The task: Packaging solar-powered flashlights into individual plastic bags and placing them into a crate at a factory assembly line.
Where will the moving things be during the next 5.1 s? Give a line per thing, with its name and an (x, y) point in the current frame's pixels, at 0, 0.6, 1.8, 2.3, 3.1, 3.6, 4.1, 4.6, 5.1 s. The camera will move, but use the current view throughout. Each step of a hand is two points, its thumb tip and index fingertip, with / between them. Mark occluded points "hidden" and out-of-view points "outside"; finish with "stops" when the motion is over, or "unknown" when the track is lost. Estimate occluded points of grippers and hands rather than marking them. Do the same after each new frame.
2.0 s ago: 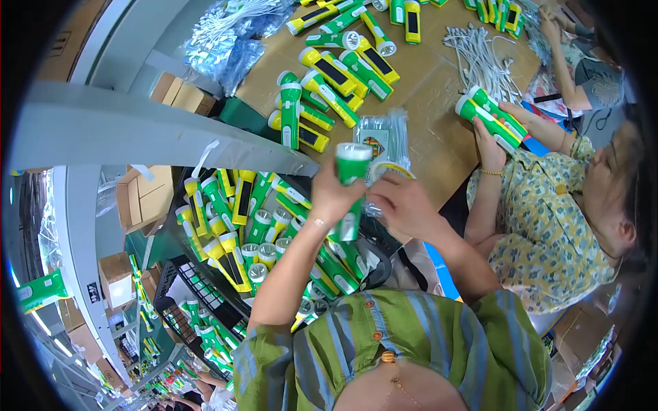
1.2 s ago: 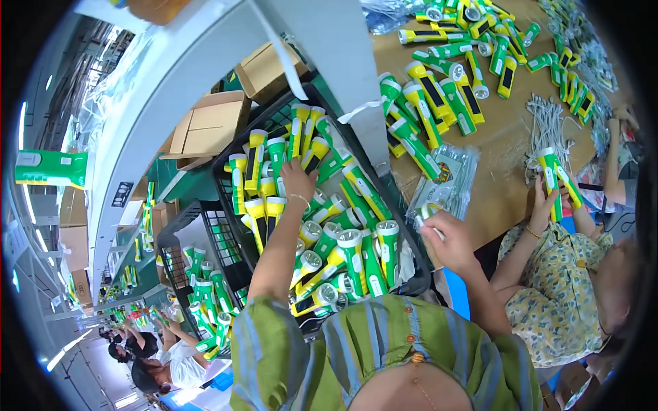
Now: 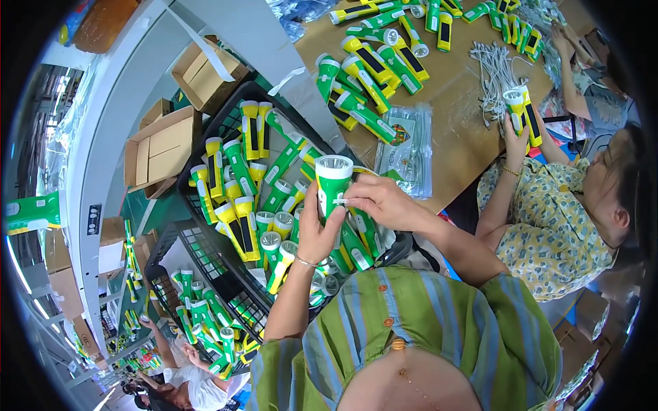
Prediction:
roll of white tape: (362, 176) (370, 180) (421, 171) (369, 202) (366, 197) (366, 195) (366, 198) (392, 184) (415, 172)
green and yellow flashlight: (332, 188) (340, 189) (351, 81) stops
green and yellow flashlight: hidden hidden (302, 224) (332, 230) (342, 203) (338, 200) (340, 198) (352, 213) (368, 146)
left hand: (342, 211)/(325, 179) (346, 205)/(333, 181) (308, 217)/(302, 213) (340, 241)/(326, 222) (357, 223)/(338, 194) (351, 221)/(336, 193) (350, 219)/(338, 199) (357, 223)/(342, 191) (379, 128)/(360, 116)
right hand: (351, 202)/(348, 199) (355, 201)/(357, 191) (414, 178)/(417, 174) (365, 223)/(365, 220) (363, 218)/(358, 214) (362, 219)/(359, 216) (358, 218)/(359, 214) (364, 221)/(375, 211) (406, 190)/(409, 186)

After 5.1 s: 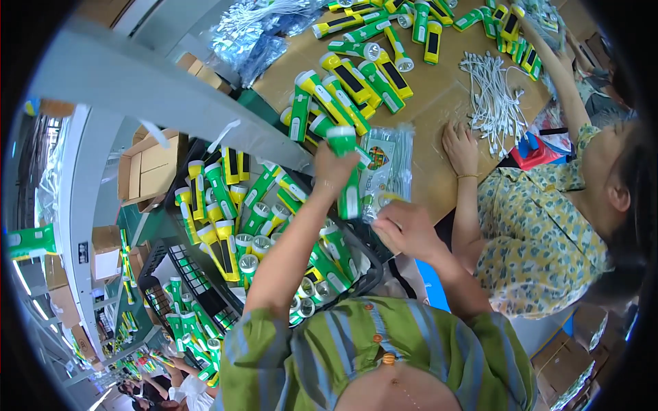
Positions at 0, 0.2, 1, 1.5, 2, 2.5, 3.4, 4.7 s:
roll of white tape: (389, 204) (403, 211) (348, 223) (318, 237) (317, 231) (319, 232) (372, 215) (400, 159)
green and yellow flashlight: (345, 173) (378, 115) (377, 88) (377, 88) (377, 88) (377, 88) (377, 88) hidden
green and yellow flashlight: hidden hidden (213, 242) (239, 253) (289, 243) (288, 241) (344, 201) (372, 109)
left hand: (356, 155)/(339, 141) (379, 101)/(362, 100) (231, 237)/(223, 234) (233, 246)/(242, 225) (306, 260)/(284, 228) (298, 254)/(284, 234) (351, 184)/(337, 173) (310, 244)/(306, 231)
right hand: (378, 224)/(381, 219) (395, 220)/(398, 218) (349, 239)/(353, 238) (326, 248)/(325, 247) (310, 259)/(309, 253) (305, 257)/(308, 251) (368, 233)/(369, 232) (381, 169)/(381, 164)

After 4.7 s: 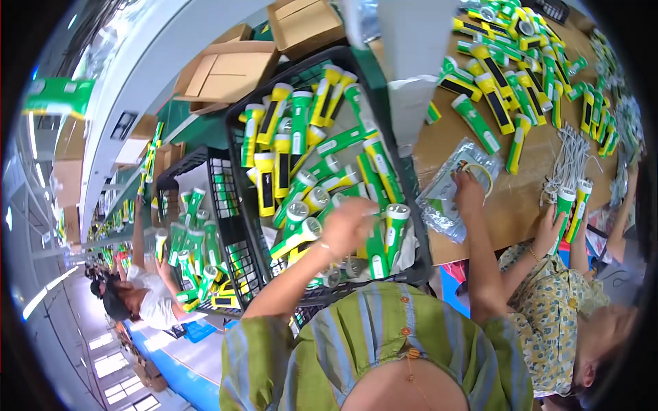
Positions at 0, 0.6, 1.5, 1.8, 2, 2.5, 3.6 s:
roll of white tape: (476, 180) (428, 201) (392, 236) (394, 238) (396, 235) (399, 234) hidden
green and yellow flashlight: (296, 237) (303, 233) (358, 247) (366, 233) (369, 228) (370, 227) (396, 228)
left hand: (372, 220)/(374, 206) (300, 242)/(294, 230) (351, 233)/(372, 217) (370, 249)/(371, 211) (369, 252)/(364, 202) (369, 251)/(363, 207) (396, 238)/(397, 210)
right hand: (456, 180)/(457, 175) (420, 219)/(421, 217) (382, 252)/(381, 248) (381, 257)/(380, 251) (378, 257)/(378, 249) (376, 253)/(376, 247) (410, 249)/(411, 243)

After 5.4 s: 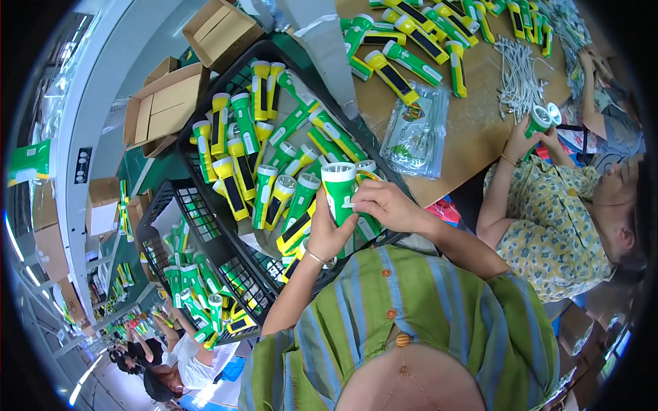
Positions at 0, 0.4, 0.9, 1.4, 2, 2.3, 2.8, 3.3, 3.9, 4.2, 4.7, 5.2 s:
roll of white tape: (367, 182) (373, 182) (401, 177) (428, 172) (434, 143) (436, 144) (365, 198) (368, 199) (389, 199) (400, 199) (418, 199) (441, 144)
green and yellow flashlight: (339, 195) (338, 190) (345, 197) (387, 167) (360, 100) (393, 89) (381, 89) stops
green and yellow flashlight: hidden hidden hidden hidden hidden hidden (321, 215) (338, 208) (345, 195) (346, 192) (382, 176) (391, 102)
left hand: (355, 218)/(337, 182) (349, 208)/(337, 187) (355, 213)/(345, 186) (396, 168)/(387, 145) (371, 81)/(358, 85) (396, 104)/(390, 97) (323, 237)/(316, 210) (348, 221)/(335, 180) (347, 206)/(341, 183) (358, 208)/(346, 182) (384, 186)/(375, 152) (402, 86)/(387, 82)
right hand: (357, 208)/(356, 205) (354, 206)/(357, 201) (361, 206)/(363, 198) (418, 179)/(412, 172) (420, 148)/(425, 148) (430, 150)/(431, 149) (370, 211)/(369, 208) (361, 214)/(362, 221) (358, 208)/(370, 206) (364, 204)/(371, 198) (407, 183)/(402, 180) (430, 150)/(432, 148)

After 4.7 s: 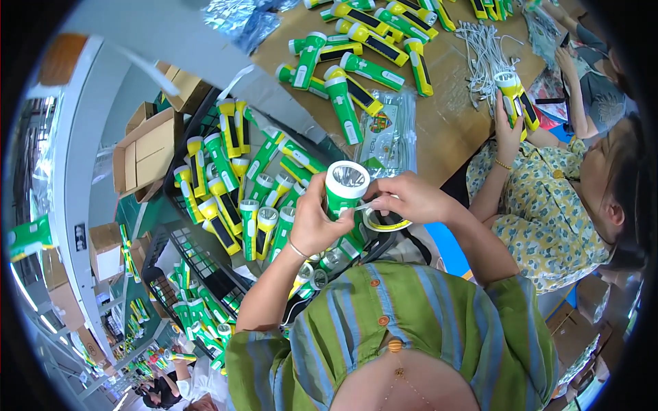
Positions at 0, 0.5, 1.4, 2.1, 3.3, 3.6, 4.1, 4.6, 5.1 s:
roll of white tape: (387, 217) (407, 154) (354, 201) (366, 196) (398, 152) (404, 151) (327, 223) (333, 199) (334, 195)
green and yellow flashlight: (345, 201) (355, 115) (387, 84) stops
green and yellow flashlight: hidden hidden (329, 221) (325, 223) (346, 90) (355, 90) (355, 90) (355, 90) hidden
green and yellow flashlight: (282, 237) (282, 237) (282, 237) (282, 237) (282, 237) (282, 237) (281, 226) (307, 214) (304, 213)
left hand: (350, 210)/(336, 178) (361, 98)/(347, 97) (342, 218)/(326, 203) (335, 232)/(324, 206) (356, 75)/(342, 72) (324, 182)/(322, 172) (292, 234)/(273, 218) (330, 232)/(302, 199) (318, 230)/(306, 209)
right hand: (372, 204)/(368, 200) (396, 162)/(398, 160) (350, 225)/(350, 221) (343, 227)/(350, 219) (392, 146)/(393, 148) (403, 161)/(402, 162) (329, 237)/(329, 233) (324, 225)/(326, 222) (322, 222)/(328, 214)

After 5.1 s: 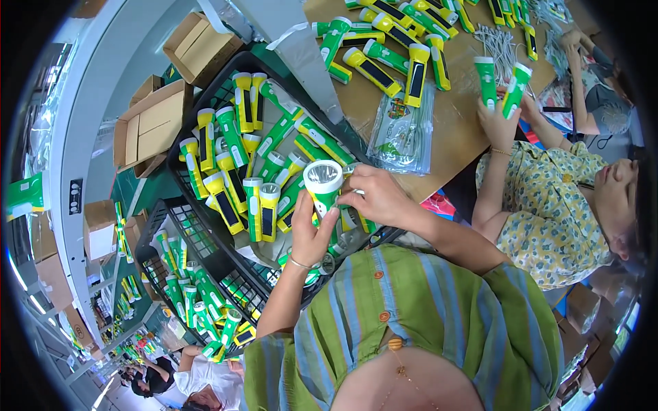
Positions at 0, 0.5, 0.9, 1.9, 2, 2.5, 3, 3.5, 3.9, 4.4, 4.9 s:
roll of white tape: (355, 175) (362, 175) (423, 140) (386, 178) (383, 181) (380, 178) (382, 180) (430, 132) (430, 132) (374, 174) (357, 209)
green and yellow flashlight: (324, 190) (326, 198) (364, 121) (370, 77) stops
green and yellow flashlight: hidden hidden hidden (346, 202) (345, 209) (347, 191) (348, 196) (395, 131) (393, 75) (387, 83) (387, 83)
green and yellow flashlight: hidden hidden hidden hidden hidden hidden hidden hidden hidden (302, 262) (336, 236)
left hand: (336, 210)/(324, 187) (336, 206)/(326, 173) (378, 106)/(366, 101) (358, 202)/(342, 182) (358, 209)/(342, 180) (359, 211)/(342, 178) (354, 210)/(335, 178) (392, 138)/(372, 113) (384, 70)/(370, 73) (310, 272)/(299, 252) (338, 239)/(332, 204)
right hand: (341, 201)/(347, 194) (356, 210)/(353, 197) (401, 165)/(405, 163) (376, 202)/(374, 198) (372, 208)/(369, 204) (368, 205)/(365, 202) (360, 207)/(368, 197) (406, 160)/(407, 159) (413, 144)/(415, 142) (369, 199)/(371, 195) (354, 224)/(352, 223)

